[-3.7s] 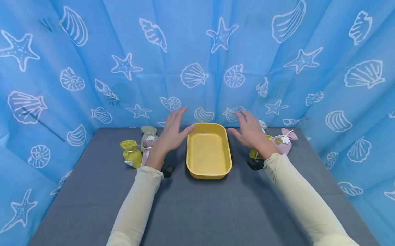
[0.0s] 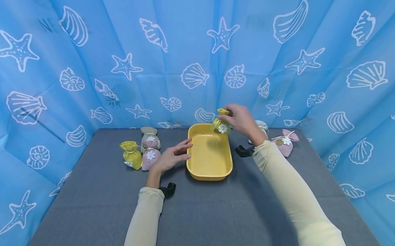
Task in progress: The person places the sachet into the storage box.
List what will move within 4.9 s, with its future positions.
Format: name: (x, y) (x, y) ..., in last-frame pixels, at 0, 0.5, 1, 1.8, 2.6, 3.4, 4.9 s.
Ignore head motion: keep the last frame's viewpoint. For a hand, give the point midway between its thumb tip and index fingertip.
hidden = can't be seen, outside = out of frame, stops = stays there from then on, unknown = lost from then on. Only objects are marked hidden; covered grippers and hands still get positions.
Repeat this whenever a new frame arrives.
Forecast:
yellow sachet: (221, 124) (215, 130) stops
pale grey sachet: (262, 130) (262, 130) (262, 130) (262, 130) (262, 130) (258, 138) (236, 127)
right hand: (224, 117) (219, 123) (217, 126) (234, 121) (262, 121) (261, 128) (244, 119)

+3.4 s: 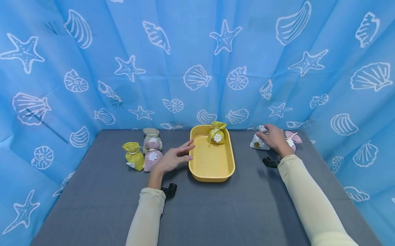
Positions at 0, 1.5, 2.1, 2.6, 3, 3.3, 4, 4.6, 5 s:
pale grey sachet: (260, 140) (238, 129) (221, 136) (218, 142) (216, 145) stops
right hand: (264, 129) (246, 121) (227, 129) (220, 136) (219, 139) (219, 138) (247, 134) (287, 136) (300, 141)

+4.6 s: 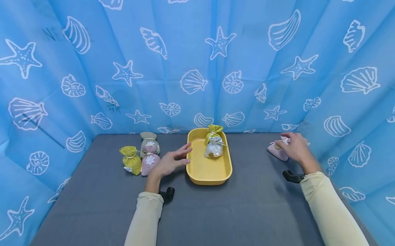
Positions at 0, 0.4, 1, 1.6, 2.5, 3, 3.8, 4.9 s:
pink sachet: (278, 150) (278, 150) (279, 148) (275, 150) (260, 134) (239, 137) (217, 152) (215, 160)
right hand: (282, 138) (295, 143) (291, 141) (282, 142) (271, 130) (248, 130) (223, 148) (220, 151)

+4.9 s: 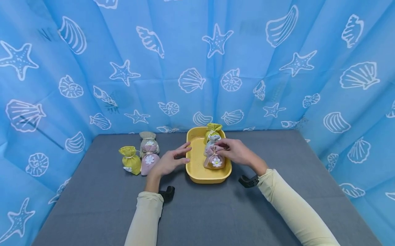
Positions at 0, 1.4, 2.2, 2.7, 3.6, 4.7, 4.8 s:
pink sachet: (149, 161) (149, 161) (149, 161) (156, 166) (162, 155) (192, 124) (194, 124)
left hand: (195, 153) (165, 135) (157, 146) (158, 157) (162, 145) (194, 114) (197, 116)
right hand: (220, 149) (228, 158) stops

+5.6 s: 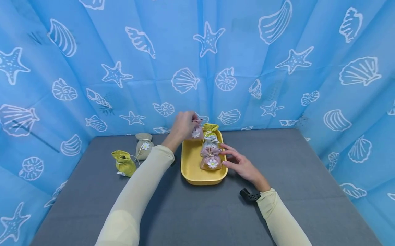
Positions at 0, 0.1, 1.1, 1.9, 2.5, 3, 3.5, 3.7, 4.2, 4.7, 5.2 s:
beige sachet: (144, 147) (144, 147) (144, 147) (144, 147) (144, 147) (144, 147) (147, 151) (147, 152) (150, 149) (157, 141) (176, 132)
left hand: (202, 123) (201, 124) (202, 131) (204, 130) (162, 116) (151, 131) (148, 133) (151, 139) (155, 141) (161, 134) (180, 125)

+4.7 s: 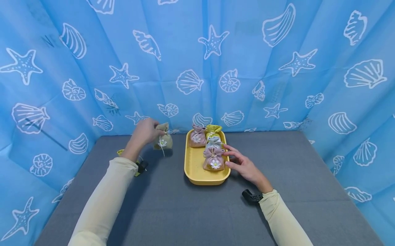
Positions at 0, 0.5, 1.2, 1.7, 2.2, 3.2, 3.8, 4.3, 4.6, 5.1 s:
beige sachet: (162, 139) (180, 131) (198, 137) (200, 144) (200, 149) stops
yellow sachet: (121, 154) (121, 154) (121, 154) (121, 154) (121, 154) (121, 154) (121, 154) (128, 163) (128, 162) (128, 159)
left hand: (166, 134) (184, 126) (202, 131) (205, 137) (205, 143) (160, 133) (135, 145) (134, 153) (134, 153) (134, 148)

